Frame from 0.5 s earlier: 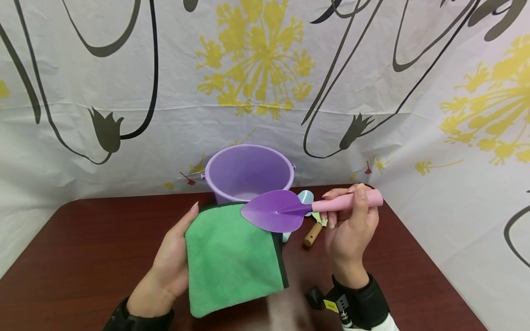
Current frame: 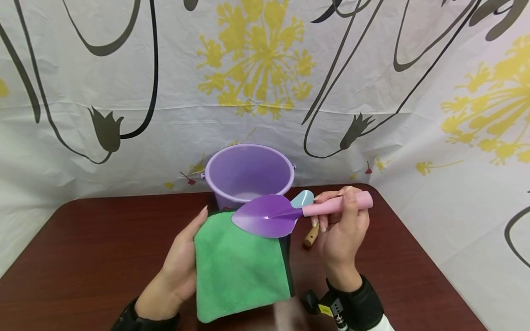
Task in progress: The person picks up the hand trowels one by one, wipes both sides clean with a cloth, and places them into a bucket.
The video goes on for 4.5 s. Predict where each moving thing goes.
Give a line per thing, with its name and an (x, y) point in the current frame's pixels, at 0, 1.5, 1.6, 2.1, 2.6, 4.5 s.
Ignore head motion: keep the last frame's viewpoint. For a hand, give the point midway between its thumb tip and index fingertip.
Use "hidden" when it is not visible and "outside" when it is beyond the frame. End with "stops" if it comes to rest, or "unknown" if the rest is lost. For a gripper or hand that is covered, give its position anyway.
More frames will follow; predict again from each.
green cloth with dark trim: (243, 266) (250, 273) (248, 272) (244, 266) (233, 256) hidden
purple trowel with pink handle: (296, 212) (273, 223) (275, 222) (282, 219) (292, 218) (310, 186)
left hand: (218, 219) (220, 224) (220, 223) (216, 218) (203, 212) unknown
right hand: (346, 195) (318, 203) (320, 202) (327, 199) (339, 196) (355, 185)

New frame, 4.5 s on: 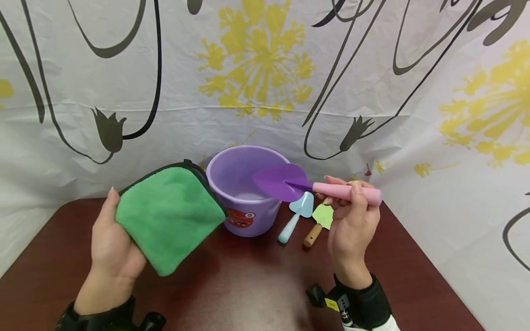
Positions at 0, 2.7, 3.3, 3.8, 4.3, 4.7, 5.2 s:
purple trowel with pink handle: (310, 187) (262, 194) (266, 191) (272, 190) stops
right hand: (354, 186) (271, 183) (271, 180) (279, 176) (284, 175) (286, 174) (287, 172)

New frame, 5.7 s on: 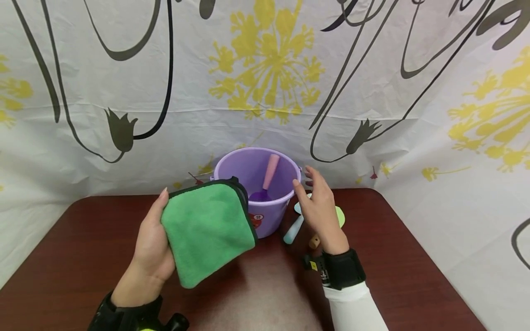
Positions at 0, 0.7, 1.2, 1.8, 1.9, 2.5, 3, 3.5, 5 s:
green cloth with dark trim: (208, 230) (206, 229) (206, 229) (208, 225) (206, 221) (206, 216) (208, 216) (213, 220) (220, 228)
lime green trowel with wooden handle: (328, 227) (328, 227) (328, 227) (328, 227) (328, 227) (323, 220) (327, 222) (332, 221) (320, 184)
left hand: (177, 195) (173, 195) (172, 194) (169, 197) (168, 195) (180, 194) (181, 193) (187, 196) (193, 198)
right hand: (303, 174) (326, 204) (326, 228) (324, 237) (324, 237) (322, 241) (330, 244) (337, 238) (335, 205)

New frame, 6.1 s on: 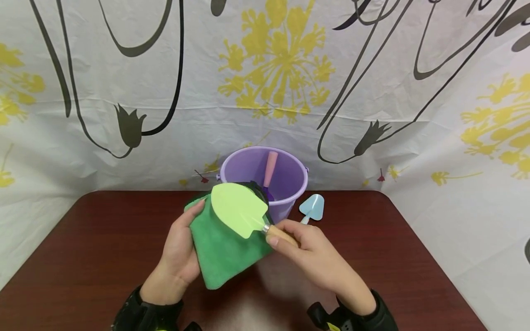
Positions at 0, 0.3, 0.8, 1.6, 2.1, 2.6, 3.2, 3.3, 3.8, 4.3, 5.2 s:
green cloth with dark trim: (229, 236) (230, 238) (234, 240) (234, 240) (234, 242) (235, 242) (233, 240) (232, 240) (228, 237) (228, 237) (240, 247)
lime green trowel with wooden handle: (258, 225) (251, 232) (252, 235) (250, 238) (249, 241) (256, 238) (273, 234) (276, 233) (290, 228) (281, 230) (259, 239)
left hand: (209, 199) (211, 203) (214, 204) (214, 203) (211, 206) (213, 205) (208, 203) (207, 203) (201, 202) (202, 202) (219, 208)
right hand: (271, 242) (265, 249) (268, 248) (266, 252) (264, 251) (272, 247) (289, 244) (293, 244) (308, 241) (299, 244) (274, 249)

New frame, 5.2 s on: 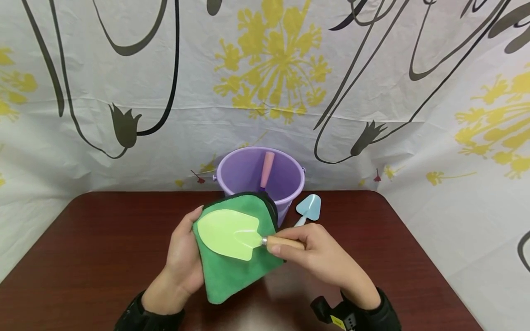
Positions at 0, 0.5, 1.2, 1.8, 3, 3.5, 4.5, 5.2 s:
green cloth with dark trim: (237, 247) (241, 250) (240, 250) (241, 251) (222, 240) (227, 242) (249, 263) (245, 259)
lime green trowel with wooden handle: (256, 240) (249, 241) (252, 240) (256, 240) (294, 220) (289, 219) (266, 223) (268, 221)
left hand: (215, 209) (218, 211) (216, 211) (217, 210) (191, 203) (198, 206) (229, 217) (224, 214)
right hand: (271, 249) (264, 252) (269, 251) (275, 252) (311, 230) (306, 231) (282, 222) (280, 224)

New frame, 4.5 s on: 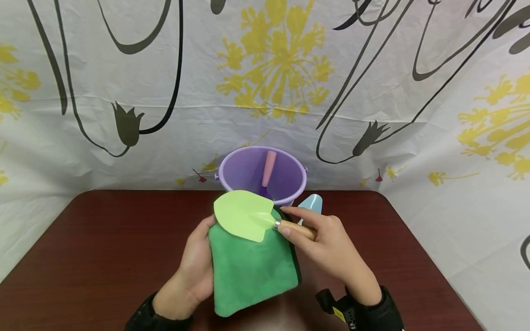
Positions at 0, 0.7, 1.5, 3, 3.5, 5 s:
green cloth with dark trim: (252, 262) (248, 258) (228, 242) (242, 254) (252, 261) (236, 249)
lime green trowel with wooden handle: (268, 222) (270, 220) (283, 217) (276, 221) (272, 226) (282, 220)
left hand: (232, 216) (226, 213) (199, 204) (218, 212) (231, 216) (208, 208)
right hand: (284, 221) (282, 224) (296, 221) (287, 230) (286, 236) (296, 231)

